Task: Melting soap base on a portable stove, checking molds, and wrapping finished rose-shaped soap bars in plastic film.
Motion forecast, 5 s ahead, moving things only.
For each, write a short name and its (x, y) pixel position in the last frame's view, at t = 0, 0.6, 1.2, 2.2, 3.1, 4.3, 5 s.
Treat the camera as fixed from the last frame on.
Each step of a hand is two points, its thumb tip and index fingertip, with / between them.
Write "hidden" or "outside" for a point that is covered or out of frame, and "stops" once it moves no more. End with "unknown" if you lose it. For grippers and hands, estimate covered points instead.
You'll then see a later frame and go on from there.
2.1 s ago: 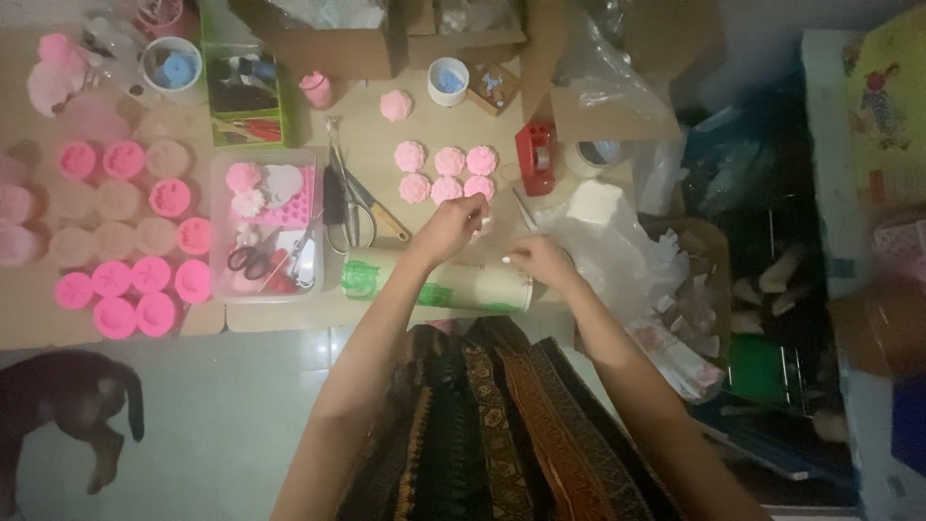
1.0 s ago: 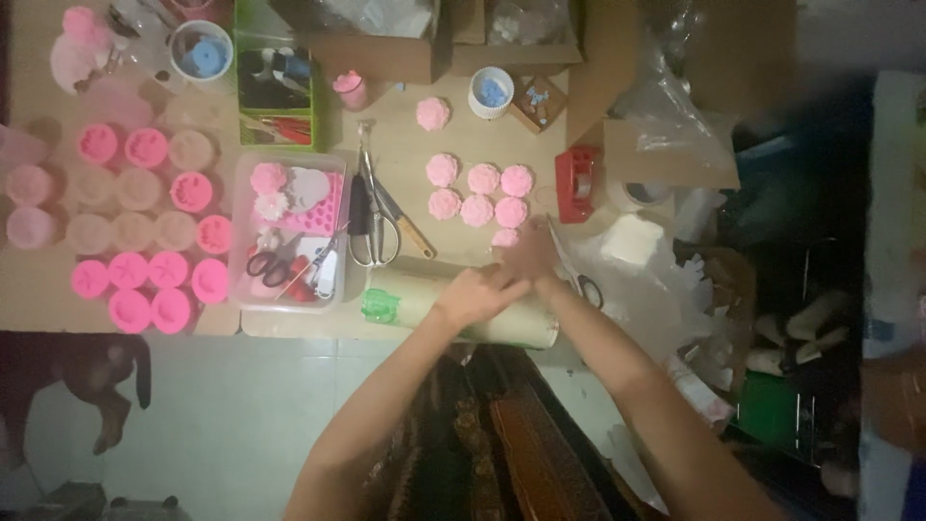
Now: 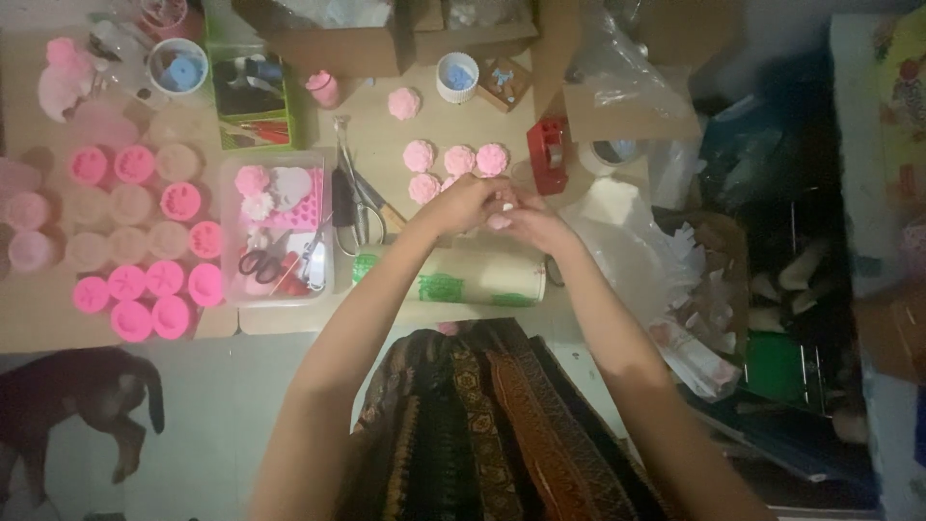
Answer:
pink rose-shaped soap: (499, 220) (484, 232) (484, 236) (488, 243) (491, 228) (488, 230) (492, 221)
black-handled scissors: (551, 263) (551, 263) (551, 263) (551, 263) (551, 263) (591, 290) (568, 277)
left hand: (500, 209)/(513, 194) (495, 196)/(498, 190) (481, 222)/(494, 210) (482, 232)/(487, 228) (484, 224)/(489, 210) (483, 217)/(495, 213) (482, 206)/(492, 200)
right hand: (503, 209)/(493, 196) (498, 208)/(476, 216) (492, 248)/(487, 215) (497, 249)/(486, 235) (497, 233)/(489, 224) (606, 304)/(606, 267) (592, 302)/(581, 262)

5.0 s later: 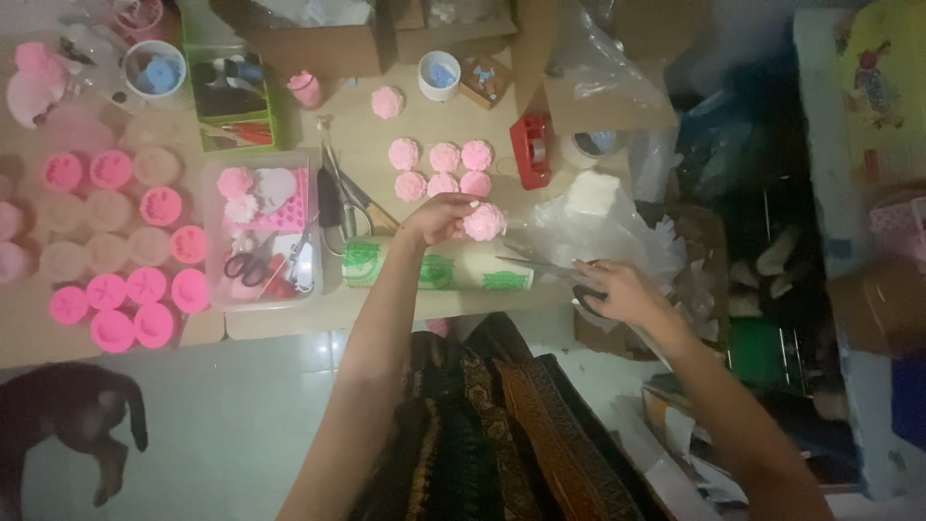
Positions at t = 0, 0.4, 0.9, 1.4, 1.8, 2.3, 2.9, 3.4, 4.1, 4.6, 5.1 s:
pink rose-shaped soap: (483, 221) (479, 215) (476, 196) (537, 127) (603, 105) (607, 135) (544, 149) (506, 151) (481, 106) (492, 114) (485, 121)
black-handled scissors: (561, 272) (538, 266) (510, 263) (559, 222) stops
left hand: (474, 207)/(483, 201) (472, 200)/(483, 197) (463, 187)/(474, 182) (510, 128)/(517, 96) (571, 117)/(568, 74) (591, 120)/(598, 87) (512, 134)/(531, 135) (490, 130)/(521, 132) (459, 106)/(475, 89) (468, 100)/(489, 78) (481, 115)/(489, 83)
right hand: (584, 299)/(573, 259) (561, 291)/(546, 256) (535, 283)/(523, 255) (564, 231)/(566, 219) (600, 170)/(593, 146) (582, 149)/(584, 127) (538, 120)/(551, 101) (529, 137)/(514, 108) (530, 100)/(530, 99) (494, 113)/(480, 91) (525, 106)/(508, 101)

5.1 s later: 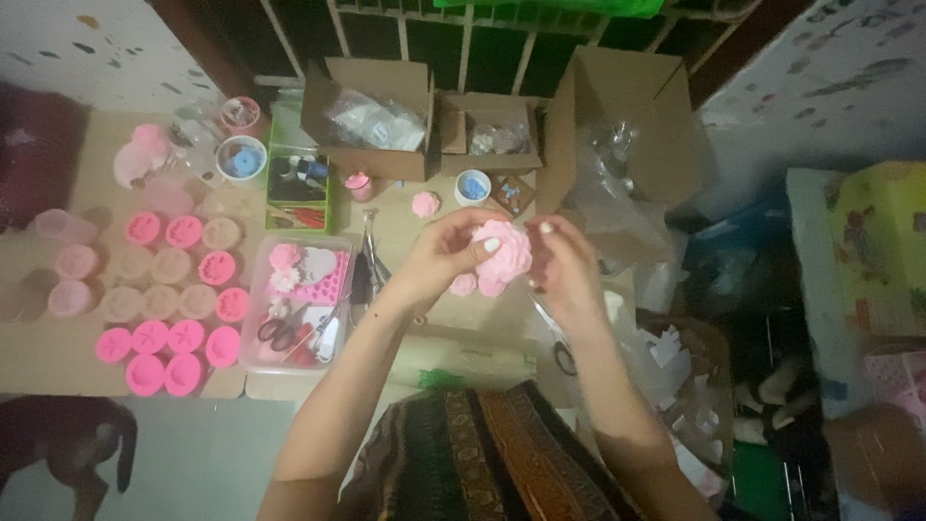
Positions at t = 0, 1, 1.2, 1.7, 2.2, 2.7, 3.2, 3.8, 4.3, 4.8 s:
pink rose-shaped soap: (501, 252) (473, 248) (463, 239) (461, 233) (481, 271) (416, 255) (406, 231) (391, 210) stops
left hand: (497, 247)/(507, 221) (491, 261)/(451, 184) (470, 232)/(456, 209) (433, 205)/(446, 211) (471, 243)/(485, 247) (404, 239)/(413, 247) (406, 228)/(397, 214) (331, 289)/(331, 291) (358, 369)/(360, 361) (362, 362)/(361, 355)
right hand: (537, 237)/(523, 230) (490, 232)/(492, 217) (480, 215)/(484, 207) (476, 211)/(473, 209) (485, 251)/(469, 245) (514, 303)/(514, 300) (548, 339)/(549, 332) (571, 335)/(571, 341) (533, 351)/(529, 355) (521, 352)/(525, 348)

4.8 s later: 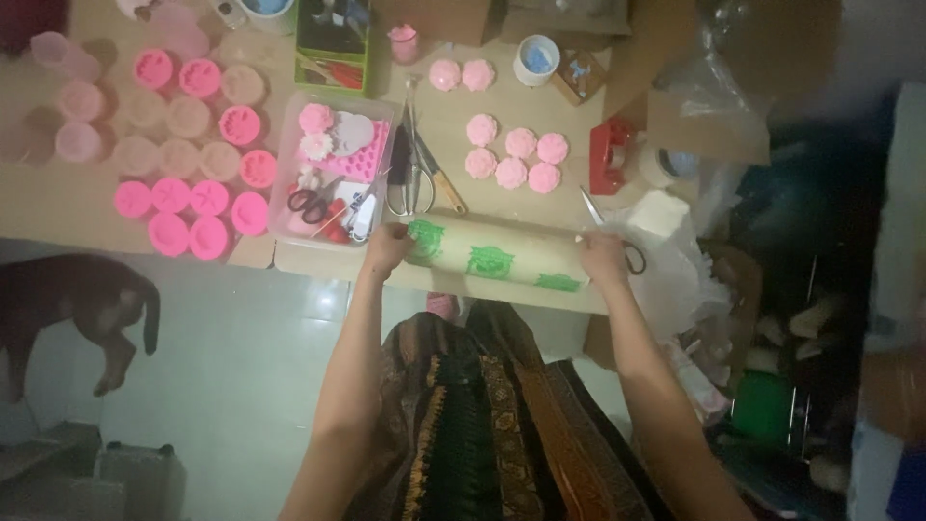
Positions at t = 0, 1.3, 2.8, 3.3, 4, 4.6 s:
roll of plastic film: (495, 255) (483, 243) (476, 237) (480, 235) (487, 232) (480, 220)
left hand: (411, 241)/(408, 234) (393, 237)/(389, 233) (393, 226)/(389, 225) (486, 218)/(491, 202) (488, 222)/(492, 217) (559, 234)/(570, 206)
right hand: (580, 242)/(583, 239) (565, 231)/(568, 224) (560, 230)/(560, 223) (568, 227)/(569, 221) (586, 243)/(579, 236) (576, 226)/(577, 216)

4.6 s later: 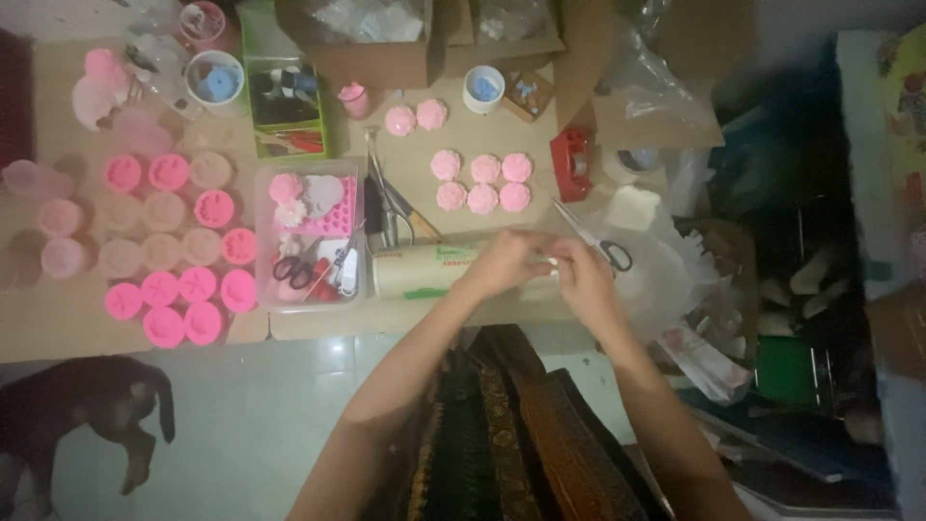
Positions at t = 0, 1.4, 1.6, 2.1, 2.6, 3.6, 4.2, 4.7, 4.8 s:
pink rose-shaped soap: (515, 197) (635, 131) (666, 140) (659, 173) (542, 223) (519, 233) (517, 227) (512, 228) (509, 228)
roll of plastic film: (466, 271) (481, 258) stops
left hand: (544, 271)/(550, 242) (537, 223)/(542, 216) (542, 217)/(548, 210) (542, 218)/(547, 211) (541, 219)/(552, 213) (518, 195)/(523, 192) (513, 208)/(518, 199) (514, 224)/(512, 214) (513, 224)/(510, 215)
right hand: (560, 260)/(558, 250) (604, 168)/(642, 104) (635, 180)/(661, 106) (671, 173)/(652, 141) (548, 213)/(540, 198) (531, 234)/(526, 208) (517, 242)/(512, 221) (572, 239)/(578, 235) (586, 246)/(593, 243)

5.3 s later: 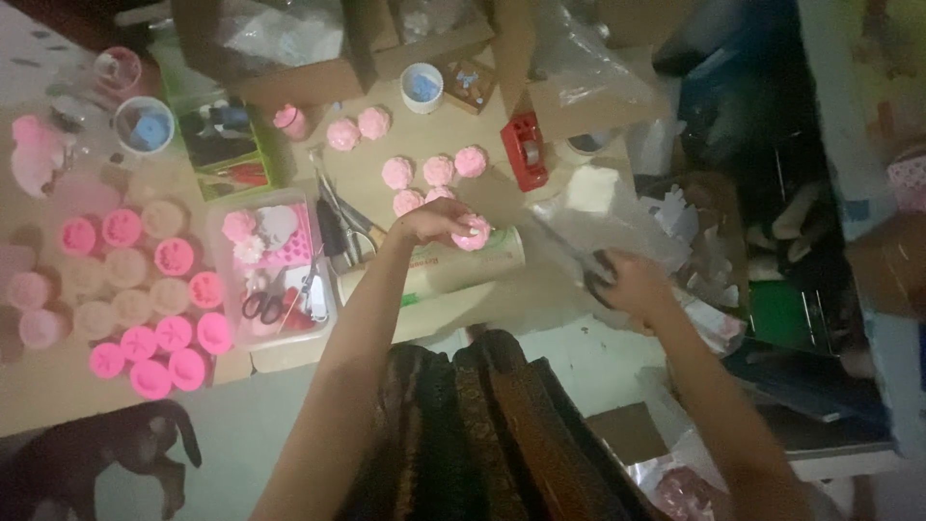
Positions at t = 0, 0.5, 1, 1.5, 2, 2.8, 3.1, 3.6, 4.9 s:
pink rose-shaped soap: (470, 232) (467, 224) (465, 218) (458, 214) (463, 204) (504, 130) (482, 127) (441, 125) (403, 132)
black-handled scissors: (582, 260) (551, 277) (528, 277) (530, 278) (478, 271) (573, 247) stops
left hand: (471, 232)/(476, 216) (467, 228)/(472, 213) (464, 220)/(469, 205) (457, 212)/(463, 200) (460, 201)/(465, 188) (486, 117)/(504, 103) (459, 115)/(479, 102) (411, 116)/(431, 103) (383, 95)/(399, 96)
right hand: (587, 281)/(598, 261) (568, 295)/(575, 274) (543, 297)/(553, 277) (535, 301)/(547, 276) (492, 296)/(503, 284) (575, 210)/(577, 209) (517, 166)/(512, 152) (462, 138)/(456, 117) (429, 107)/(424, 75)

